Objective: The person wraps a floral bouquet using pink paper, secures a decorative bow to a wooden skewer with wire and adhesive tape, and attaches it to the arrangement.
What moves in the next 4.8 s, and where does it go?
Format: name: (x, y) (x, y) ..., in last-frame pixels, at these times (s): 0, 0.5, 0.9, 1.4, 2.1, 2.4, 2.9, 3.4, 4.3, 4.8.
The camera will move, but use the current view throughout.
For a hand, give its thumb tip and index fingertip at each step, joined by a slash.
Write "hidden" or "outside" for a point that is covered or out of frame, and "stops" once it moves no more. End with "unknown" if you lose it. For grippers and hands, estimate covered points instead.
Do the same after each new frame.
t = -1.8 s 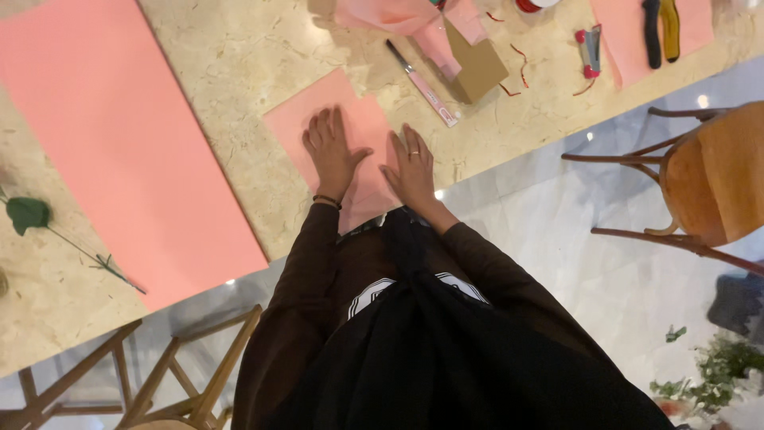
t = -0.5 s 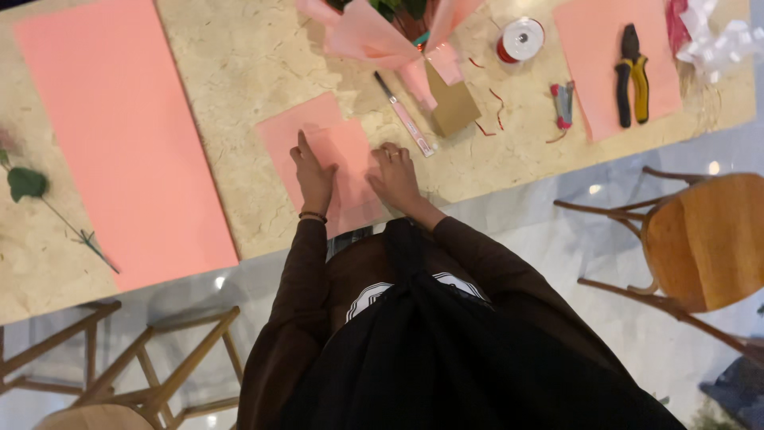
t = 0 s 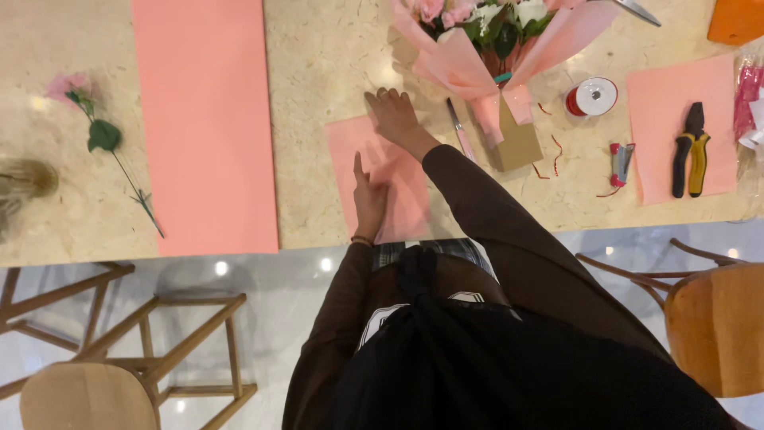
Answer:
large pink paper sheet: (364, 161) (418, 110) (722, 153) (666, 141) (660, 115) (664, 125) stops
small pink paper sheets: (400, 197) (442, 197) (583, 184) (616, 174) (631, 157) (626, 159) (635, 161) (599, 127) (556, 160) (589, 162)
yellow and black pliers: (691, 146) (691, 146) hidden hidden (691, 152) (705, 173) (693, 140) (692, 122) (686, 127) (686, 127)
left hand: (393, 186)/(353, 150) (427, 205)/(424, 194) (566, 189)/(558, 174) (625, 169)/(600, 157) (631, 145)/(620, 143) (624, 149)/(613, 146) (637, 151)/(611, 138) (597, 131)/(582, 120) (523, 165)/(529, 158) (564, 169)/(559, 132)
right hand: (375, 134)/(358, 93) (477, 108)/(481, 94) (724, 204)/(739, 191) (646, 194)/(646, 187) (678, 187)/(723, 166) (706, 209)/(745, 194) (694, 178)/(734, 164) (686, 147)/(709, 130) (598, 180)/(605, 171) (626, 173)/(637, 162)

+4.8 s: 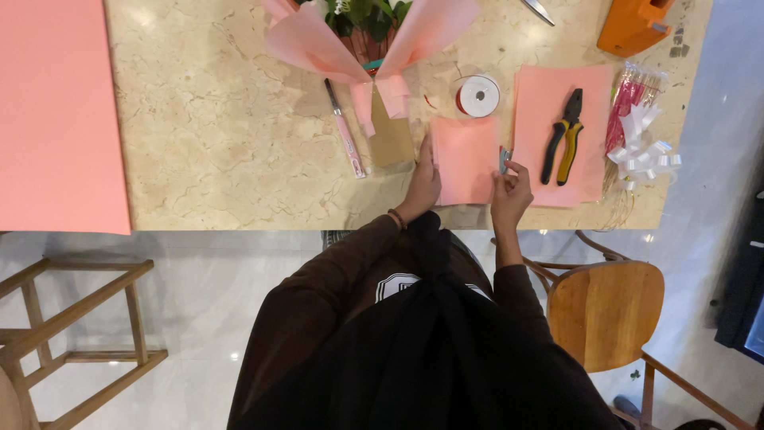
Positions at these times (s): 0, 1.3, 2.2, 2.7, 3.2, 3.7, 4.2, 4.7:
small pink paper sheets: (466, 160) (474, 142) (474, 148) (457, 152) (476, 161) stops
small pale pink paper square: hidden (451, 154) (458, 157) (502, 164) (480, 169) (502, 179) (460, 161) (418, 133)
white ribbon bow: (642, 150) (642, 150) (642, 150) (642, 150) (642, 150) (642, 150) (642, 150) (626, 110)
left hand: (435, 167)/(431, 127) (454, 149)/(455, 144) (456, 148)/(454, 147) (451, 162)/(446, 137) (465, 165)/(462, 142) (488, 198)/(461, 142) (463, 176)/(448, 152) (426, 151)/(412, 131)
right hand: (499, 174)/(509, 164) (443, 168)/(456, 153) (468, 167)/(483, 132) (499, 168)/(505, 159) (501, 175)/(503, 166) (494, 185)/(504, 177) (644, 192)/(658, 179) (620, 146)/(619, 145)

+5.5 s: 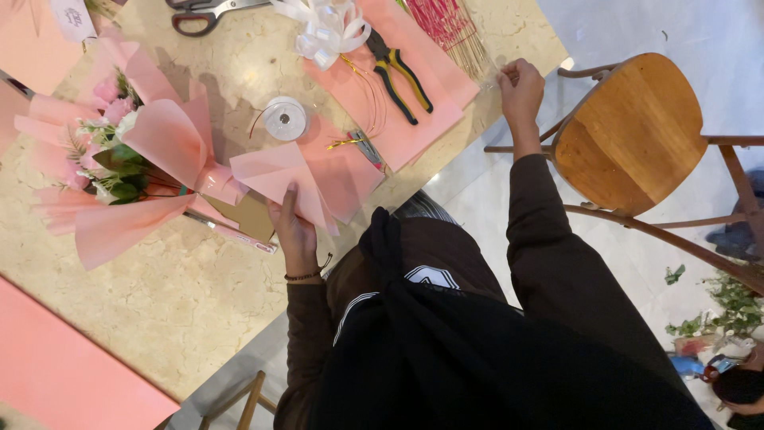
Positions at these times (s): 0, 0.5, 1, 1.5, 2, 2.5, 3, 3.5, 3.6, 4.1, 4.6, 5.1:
small pale pink paper square: (284, 179) (284, 185) (273, 181) (198, 224) (167, 288) (145, 307) (198, 272) (178, 315) (184, 297) (110, 326) (127, 324) (158, 310)
wooden skewer: (492, 66) (510, 94) (487, 61) (255, 198) (206, 216) (298, 267) (260, 245) (187, 249) (204, 233) (217, 284) (178, 314) (183, 320)
left hand: (294, 191)/(282, 176) (285, 190)/(276, 185) (260, 197)/(269, 178) (210, 238)/(182, 225) (165, 310)/(132, 294) (155, 317)/(125, 298) (118, 369)/(74, 357) (178, 335)/(175, 331) (173, 321)/(172, 318) (107, 338)/(109, 341) (108, 345)/(108, 358) outside/(12, 427)
right hand: (499, 73)/(500, 72) (532, 134)/(522, 120) (490, 120)/(481, 117) (265, 254)/(265, 233) (226, 261)/(234, 259) (255, 320)/(254, 280) (235, 273)/(240, 272) (198, 307)/(207, 303) (219, 292)/(235, 286) (218, 319)/(206, 296) (201, 319)/(174, 313) (204, 329)/(190, 329)

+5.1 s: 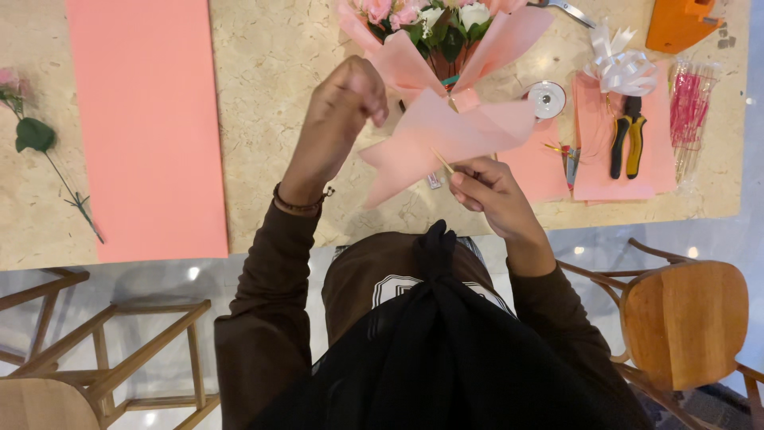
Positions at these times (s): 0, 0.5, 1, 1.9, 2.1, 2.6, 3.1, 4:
small pale pink paper square: (439, 141) (450, 148) (435, 153) (435, 143) (434, 141) (434, 132) (427, 127) (415, 147)
left hand: (370, 93)/(372, 116) (348, 83)/(347, 116) (427, 172)/(414, 162) (417, 158)/(397, 161) (416, 156)/(397, 158) (418, 157)/(406, 158) (415, 156)/(404, 157) (422, 159)/(422, 157)
right hand: (455, 184)/(441, 176) (463, 190)/(451, 178) (459, 187)/(445, 173) (450, 177)/(446, 177) (447, 168)/(448, 164) (447, 156)/(455, 154) (445, 157)/(454, 154) (439, 168)/(444, 156)

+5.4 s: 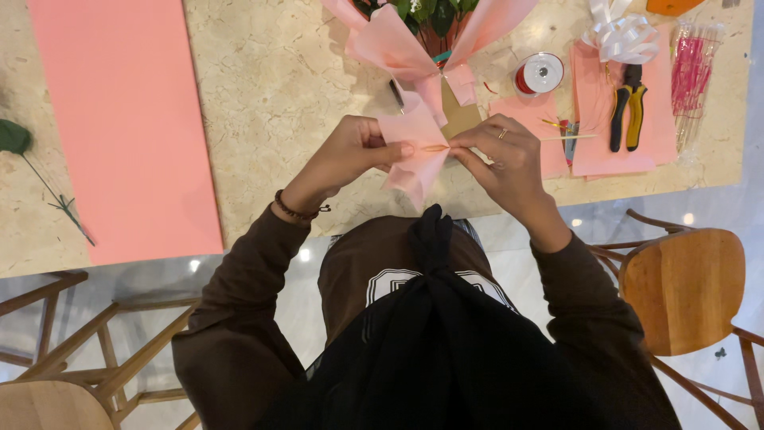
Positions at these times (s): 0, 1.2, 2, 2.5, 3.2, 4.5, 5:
small pale pink paper square: (415, 148) (445, 215) (538, 137) (576, 119) (672, 103) (719, 134) (644, 61)
wooden skewer: (513, 141) (625, 140) (669, 47) outside outside outside outside
left hand: (414, 159)/(412, 157) (488, 207)/(497, 168) (566, 116)/(566, 80) (589, 91)/(569, 54) (703, 69)/(685, 10) (749, 102)/outside (672, 92)/(740, 27)
right hand: (453, 148)/(453, 151) (487, 191)/(501, 195) outside/(754, 68) outside outside/(743, 54) outside (745, 69)/(756, 52)

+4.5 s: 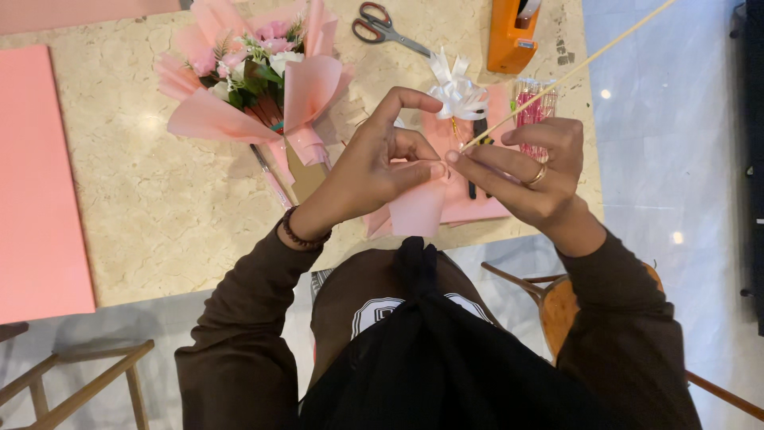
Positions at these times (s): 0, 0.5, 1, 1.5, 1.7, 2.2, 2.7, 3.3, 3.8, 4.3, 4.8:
small pale pink paper square: (415, 205) (366, 140) (398, 156) (413, 204) (421, 205) (419, 213) (431, 215) (434, 193) (371, 134) (431, 203) (405, 209)
wooden skewer: (561, 79) (527, 91) (506, 42) (574, 73) (581, 75) (584, 82) (580, 80) (514, 56) (574, 67) (579, 79) (478, 84)
left hand: (439, 177)/(441, 112) (412, 162)/(430, 111) (402, 128)/(389, 68) (434, 171)/(427, 112) (441, 171)/(432, 120) (450, 194)/(447, 147) (461, 188)/(453, 134) (450, 158)/(429, 116) (439, 141)/(451, 130) (453, 178)/(445, 132) (423, 185)/(430, 172)
right hand: (464, 166)/(461, 172) (446, 145)/(453, 131) (420, 122)/(415, 125) (469, 169)/(457, 176) (465, 168)/(461, 168) (460, 168)/(490, 161) (457, 162)/(492, 131) (462, 131)/(451, 136) (455, 118)/(450, 122) (462, 167)/(458, 155) (526, 63)/(523, 57)

